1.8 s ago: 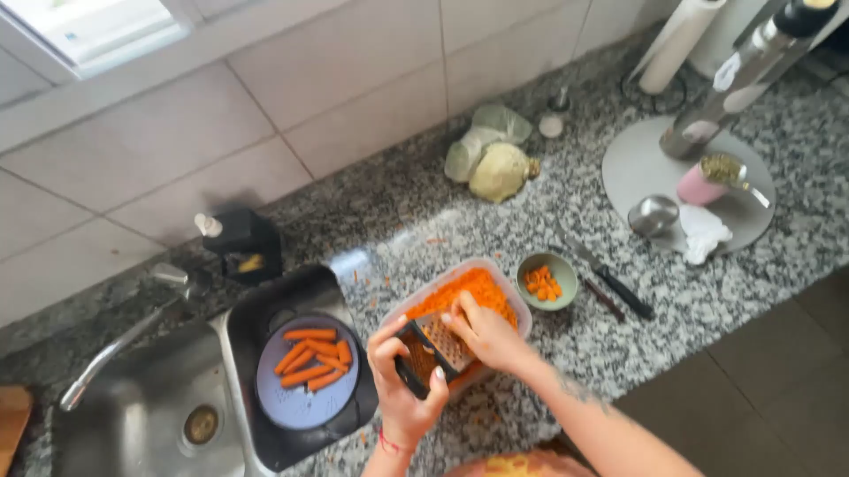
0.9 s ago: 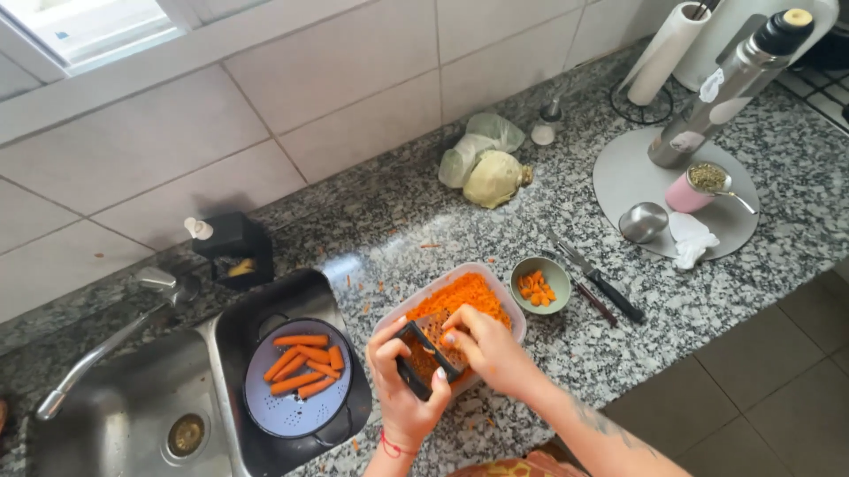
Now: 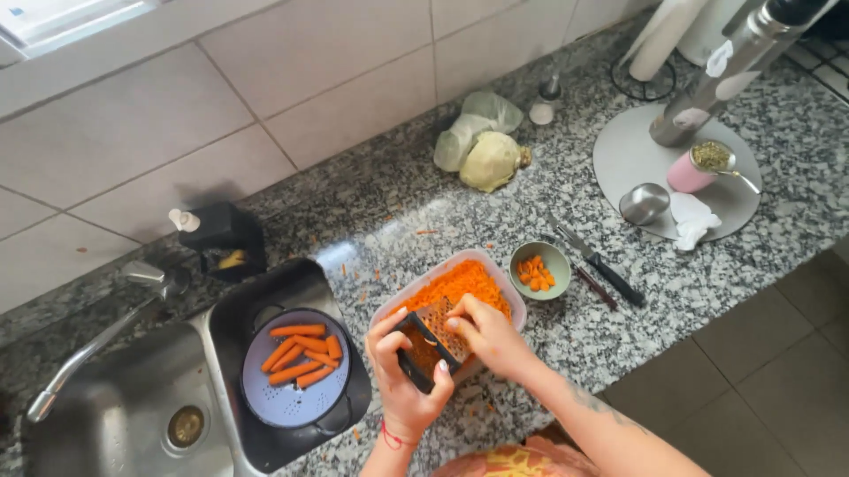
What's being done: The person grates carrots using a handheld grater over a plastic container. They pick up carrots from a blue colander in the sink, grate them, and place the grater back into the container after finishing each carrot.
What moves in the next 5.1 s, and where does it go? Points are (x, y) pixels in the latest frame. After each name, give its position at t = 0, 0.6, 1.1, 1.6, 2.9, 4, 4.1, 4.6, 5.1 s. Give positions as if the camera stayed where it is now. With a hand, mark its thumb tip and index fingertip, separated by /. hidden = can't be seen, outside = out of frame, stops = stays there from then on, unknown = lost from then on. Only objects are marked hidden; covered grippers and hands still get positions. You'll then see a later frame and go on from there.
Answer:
right hand: (450, 320)/(454, 324) (451, 311)/(463, 323) (452, 312)/(465, 324) (452, 315)/(464, 326) (449, 332)/(458, 344) (462, 327)/(453, 324) (464, 326)/(455, 324) (457, 319)/(468, 330) (449, 315)/(464, 328)

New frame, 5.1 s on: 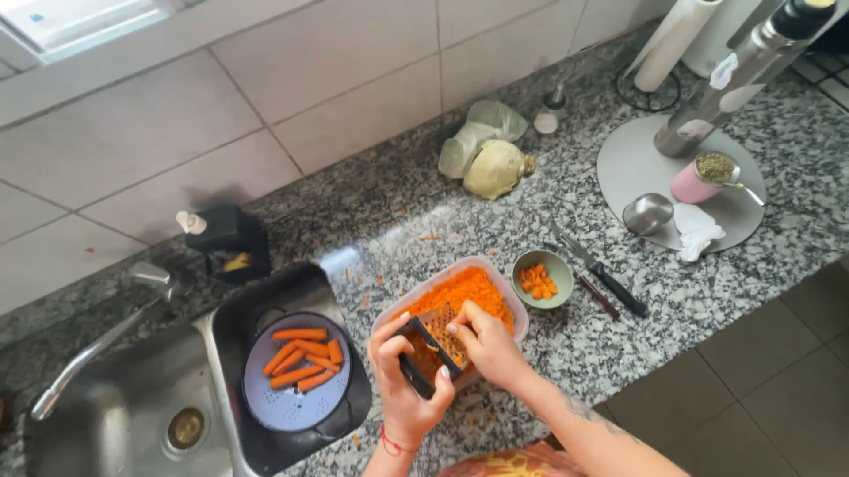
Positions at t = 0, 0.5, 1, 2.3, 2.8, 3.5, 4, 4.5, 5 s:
left hand: (440, 362)/(416, 353) (441, 361)/(416, 351) (441, 366)/(417, 350) (464, 383)/(423, 341) (460, 369)/(426, 343) stops
right hand: (448, 323)/(464, 336) (445, 319)/(456, 331) (518, 282)/(519, 294) (475, 313)/(471, 308) (452, 316)/(457, 326) (441, 322)/(458, 333) (458, 324)/(476, 336) (453, 323)/(473, 340) (451, 325)/(474, 342)

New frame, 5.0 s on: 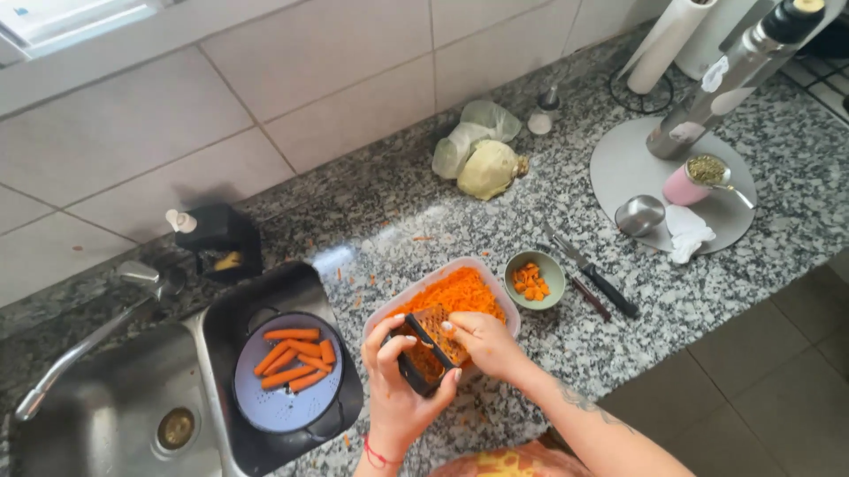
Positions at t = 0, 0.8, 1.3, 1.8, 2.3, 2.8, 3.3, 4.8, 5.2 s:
short peeled carrot: (326, 351) (326, 351) (338, 350) (402, 297) (462, 333) (463, 323) (454, 322) hidden hidden
left hand: (450, 366)/(415, 344) (312, 366)/(291, 347) (334, 354)/(323, 346) (388, 314)/(361, 286) (445, 367)/(416, 344) (436, 363)/(412, 357) stops
right hand: (443, 322)/(466, 339) (487, 296)/(483, 311) (458, 301)/(441, 272) (424, 292)/(383, 289) (456, 315)/(471, 327) (457, 307)/(470, 319) (444, 311)/(456, 316) (446, 318)/(451, 315) (432, 317)/(434, 317)

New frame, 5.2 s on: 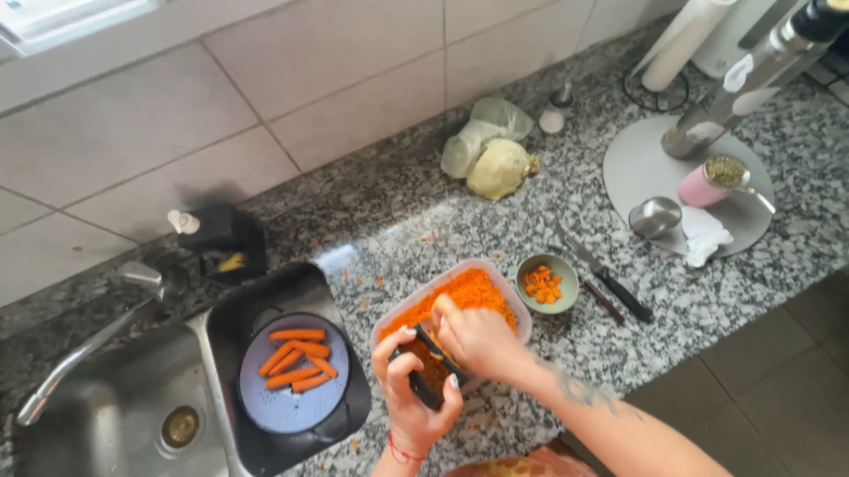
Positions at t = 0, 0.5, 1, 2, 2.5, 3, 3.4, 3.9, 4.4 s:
short peeled carrot: hidden (465, 335) (464, 330) (443, 337) (448, 345) (454, 345) (465, 339) stops
right hand: (441, 324)/(443, 323) (463, 327)/(466, 335) (458, 328)/(472, 341) (443, 337)/(455, 350) (444, 342)/(461, 358) (456, 340)/(471, 354) (462, 334)/(478, 349) (463, 332)/(466, 338) (464, 340)/(461, 337)

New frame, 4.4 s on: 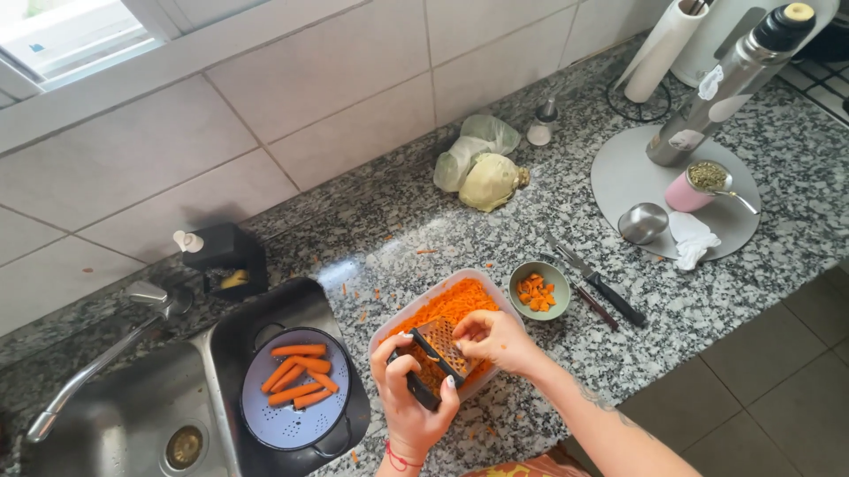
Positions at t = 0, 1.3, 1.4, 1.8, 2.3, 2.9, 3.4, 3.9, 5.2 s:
short peeled carrot: (463, 342) (461, 345) (457, 348) (462, 338) (455, 342) (461, 341) (462, 344) (530, 290) hidden
long peeled carrot: (312, 363) (312, 363) (312, 363) (312, 363) (312, 363) (312, 363) (312, 363) (312, 363) (415, 346)
left hand: (444, 374)/(420, 370) (442, 374)/(419, 372) (442, 377)/(417, 373) (444, 373)/(419, 369) (443, 375)/(418, 371) (443, 376)/(419, 372) (443, 376)/(420, 373) (397, 406)/(361, 354) (411, 372)/(387, 362)
right hand: (458, 345)/(456, 341) (455, 339)/(473, 352) (452, 341)/(470, 354) (457, 332)/(474, 344) (448, 338)/(469, 349) (456, 336)/(475, 350) (455, 336)/(478, 349) (529, 291)/(537, 293) (433, 332)/(401, 318)

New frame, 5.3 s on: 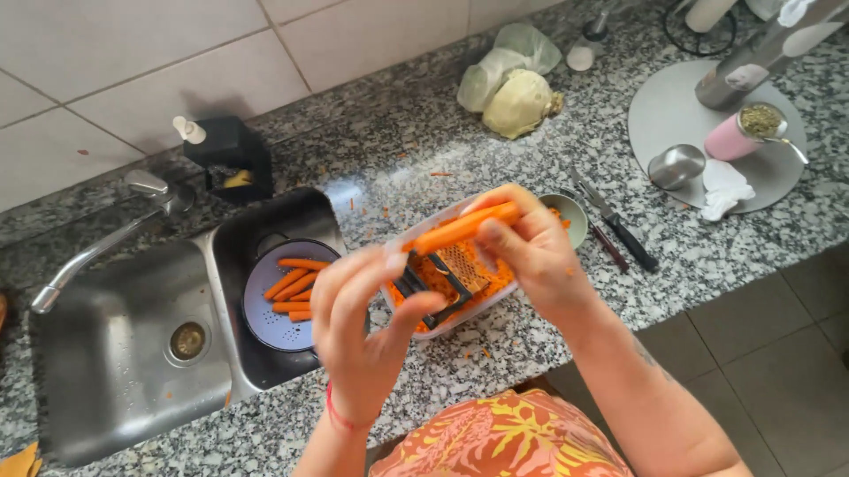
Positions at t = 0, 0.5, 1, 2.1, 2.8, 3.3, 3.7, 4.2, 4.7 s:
long peeled carrot: (462, 228) (567, 256) (581, 277) (550, 246) (562, 252) (476, 258) (473, 254) (474, 258) (485, 253)
left hand: (437, 292)/(400, 262) (477, 353)/(471, 351) (492, 356)/(491, 355) (351, 373)/(339, 361) (438, 224)/(432, 221) (465, 284)/(436, 262) (457, 276)/(432, 261) stops
right hand: (485, 222)/(468, 205) (581, 250)/(572, 246) (591, 272)/(589, 265) (561, 239)/(561, 238) (568, 247)/(567, 241) (481, 238)/(497, 257) (473, 239)/(488, 250) (472, 239)/(490, 258) (480, 238)/(493, 252)

